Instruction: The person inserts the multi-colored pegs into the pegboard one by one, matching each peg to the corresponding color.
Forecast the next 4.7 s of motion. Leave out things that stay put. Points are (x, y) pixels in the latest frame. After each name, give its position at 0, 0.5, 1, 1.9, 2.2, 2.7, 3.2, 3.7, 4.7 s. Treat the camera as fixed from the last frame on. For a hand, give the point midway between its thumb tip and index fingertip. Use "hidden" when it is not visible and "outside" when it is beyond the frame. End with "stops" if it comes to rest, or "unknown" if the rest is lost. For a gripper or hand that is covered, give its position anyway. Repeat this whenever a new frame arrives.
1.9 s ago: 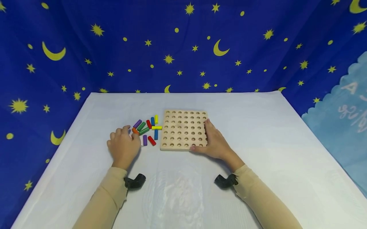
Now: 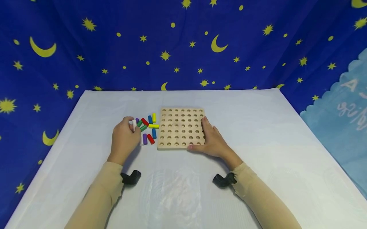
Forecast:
white peg: (134, 124) (164, 107) (169, 105) stops
white peg: (142, 140) (142, 140) (142, 140) (142, 140) (142, 140) (142, 138) (143, 140) (149, 125) (163, 104)
left hand: (134, 122) (164, 107) (169, 106) (156, 105) (142, 123) (143, 140) (145, 142) (150, 124) (163, 105)

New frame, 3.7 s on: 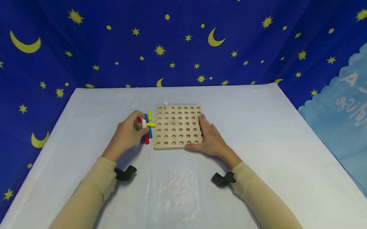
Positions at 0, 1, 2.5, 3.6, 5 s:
white peg: (144, 124) (159, 103) stops
orange peg: hidden hidden (129, 137) (129, 138) (163, 108)
left hand: (145, 123) (158, 103) (137, 107) (130, 137) (163, 108)

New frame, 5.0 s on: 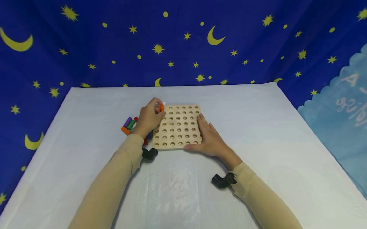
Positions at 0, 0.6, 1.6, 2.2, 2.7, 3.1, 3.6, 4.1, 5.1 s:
orange peg: (125, 130) (125, 130) (123, 129) (125, 130) (129, 121) (148, 111) (156, 109) stops
left hand: (162, 108) (164, 110) (123, 126) (126, 130) (131, 121) (149, 111) (156, 109) (156, 110) (125, 115)

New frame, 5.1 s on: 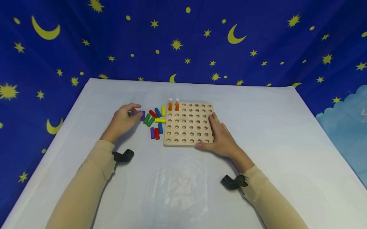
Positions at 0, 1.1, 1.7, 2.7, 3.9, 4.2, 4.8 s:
purple peg: (143, 115) (154, 111) (177, 110) (177, 112) stops
left hand: (140, 109) (155, 111) (177, 110) (178, 111) (151, 130) (153, 133) (155, 128)

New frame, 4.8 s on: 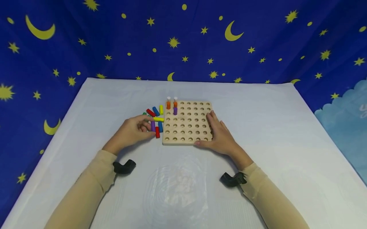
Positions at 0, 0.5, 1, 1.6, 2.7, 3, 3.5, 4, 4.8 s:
purple peg: (153, 126) (166, 108) (167, 109) stops
green peg: hidden hidden hidden hidden (142, 116) (143, 115) (168, 114) (174, 114) (175, 117)
left hand: (153, 127) (166, 109) (167, 109) (165, 107) (143, 116) (144, 115) (169, 115) (176, 116) (164, 112)

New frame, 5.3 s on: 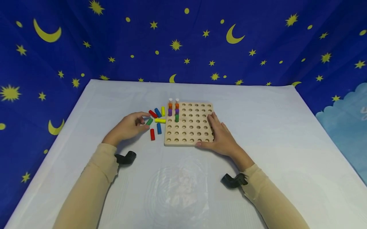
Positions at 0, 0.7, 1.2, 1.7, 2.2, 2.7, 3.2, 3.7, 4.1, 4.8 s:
green peg: (150, 122) (154, 116) (168, 116) (170, 116) (170, 118) (170, 118) (170, 118) (170, 118) hidden hidden
red peg: (153, 134) (153, 134) (153, 134) (153, 134) (153, 134) (153, 133) (153, 132) (162, 125) (176, 122) (178, 123)
left hand: (148, 121) (155, 117) (169, 116) (170, 118) (165, 118) (153, 131) (154, 134) (164, 127) (177, 124) (179, 125)

